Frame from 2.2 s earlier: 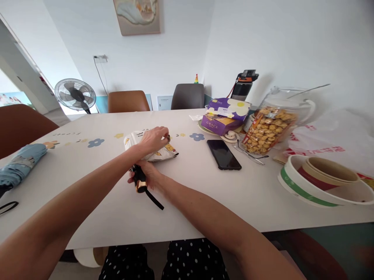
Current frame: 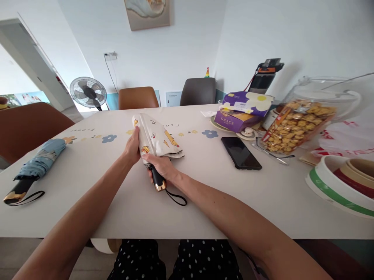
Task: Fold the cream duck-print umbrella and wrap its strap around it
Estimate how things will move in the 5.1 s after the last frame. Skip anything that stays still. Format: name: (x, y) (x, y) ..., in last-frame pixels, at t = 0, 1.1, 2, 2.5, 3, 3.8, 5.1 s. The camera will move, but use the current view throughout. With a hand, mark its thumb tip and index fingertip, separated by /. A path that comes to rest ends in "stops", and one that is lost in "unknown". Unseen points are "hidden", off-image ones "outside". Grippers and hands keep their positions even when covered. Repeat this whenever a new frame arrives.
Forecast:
cream duck-print umbrella: (150, 144) (144, 145) (135, 150) (153, 150) (149, 147) (148, 146) (150, 142)
left hand: (137, 126)/(146, 130) (140, 132)/(147, 132) (123, 129)/(136, 131) (150, 135)/(150, 130) (183, 153)/(188, 154) (123, 129)/(128, 134) (133, 141)/(133, 147)
right hand: (142, 156)/(147, 163) (139, 156)/(141, 159) (132, 164)/(134, 174) (142, 154)/(144, 160) (145, 153)/(148, 157) (143, 154)/(145, 160) (145, 151)/(153, 162)

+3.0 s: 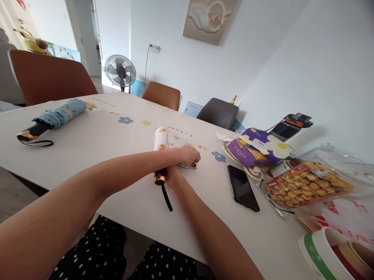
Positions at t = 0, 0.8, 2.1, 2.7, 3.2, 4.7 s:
left hand: (190, 163)/(195, 167) (151, 119)/(151, 125) (150, 132)/(147, 138) (147, 127)/(151, 123) (166, 131)/(162, 124) (149, 129)/(145, 124)

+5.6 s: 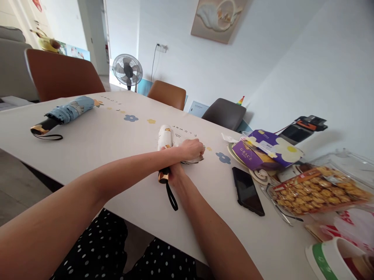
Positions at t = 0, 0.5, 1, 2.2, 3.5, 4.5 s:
cream duck-print umbrella: (166, 144) (165, 141) (166, 139) (174, 139) (171, 138) (160, 142)
left hand: (197, 154)/(201, 157) (200, 142)/(205, 143) (197, 128)/(201, 130) (136, 135)/(139, 135) (124, 127)/(123, 115) (165, 134)/(164, 138)

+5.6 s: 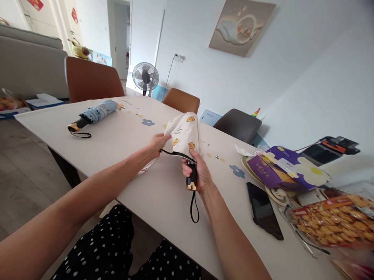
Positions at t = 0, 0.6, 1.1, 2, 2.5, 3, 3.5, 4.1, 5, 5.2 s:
cream duck-print umbrella: (187, 142) (193, 142) (177, 151) (178, 152) (180, 147) (183, 154) (183, 150) stops
left hand: (173, 135)/(171, 139) (180, 135)/(183, 131) (182, 134)/(185, 138) (180, 131)/(178, 126) (208, 170)/(211, 172) (209, 134)/(216, 133) (157, 134)/(162, 133) (147, 143)/(154, 147) (163, 131)/(163, 134) (164, 130)/(166, 128)
right hand: (190, 149)/(188, 157) (185, 153)/(189, 157) (170, 162)/(175, 165) (174, 156)/(173, 162) (180, 158)/(178, 160) (178, 155)/(177, 160) (180, 153)/(178, 159) (178, 157)/(180, 165) stops

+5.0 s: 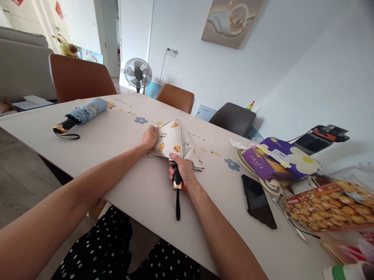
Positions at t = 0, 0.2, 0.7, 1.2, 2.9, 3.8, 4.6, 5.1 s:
cream duck-print umbrella: (176, 145) (177, 145) (177, 149) (170, 147) (177, 147) (178, 149) (186, 144) (172, 146)
left hand: (156, 128)/(156, 131) (157, 127)/(159, 124) (179, 133)/(180, 137) (172, 127)/(178, 132) (206, 164)/(208, 167) (162, 126)/(165, 124) (155, 135)/(160, 137) (155, 124)/(153, 131)
right hand: (170, 154)/(172, 163) (171, 155)/(173, 163) (167, 160)/(170, 164) (162, 157)/(163, 163) (177, 151)/(173, 155) (173, 152)/(174, 156) (179, 151)/(182, 159) (165, 157)/(171, 162)

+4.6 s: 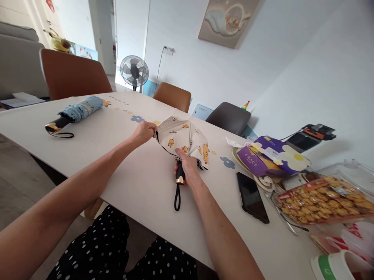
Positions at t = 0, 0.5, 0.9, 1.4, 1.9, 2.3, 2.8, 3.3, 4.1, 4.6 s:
cream duck-print umbrella: (183, 142) (169, 144) (166, 145) (179, 145) (169, 146) (163, 145) (165, 146) (168, 147) (170, 148) (170, 141)
left hand: (151, 133)/(156, 135) (151, 122)/(150, 129) (138, 119)/(138, 123) (174, 135)/(173, 133) (165, 122)/(171, 129) (159, 121)/(166, 125) (161, 121)/(168, 130) (171, 134)/(171, 137) (166, 135)/(162, 133) (194, 158)/(201, 158)
right hand: (176, 149)/(179, 158) (162, 156)/(167, 160) (161, 158)/(167, 162) (169, 154)/(173, 157) (162, 158)/(166, 162) (156, 156)/(157, 163) (156, 155)/(159, 160) (156, 153)/(159, 155) (163, 152)/(163, 155) (164, 155)/(164, 157)

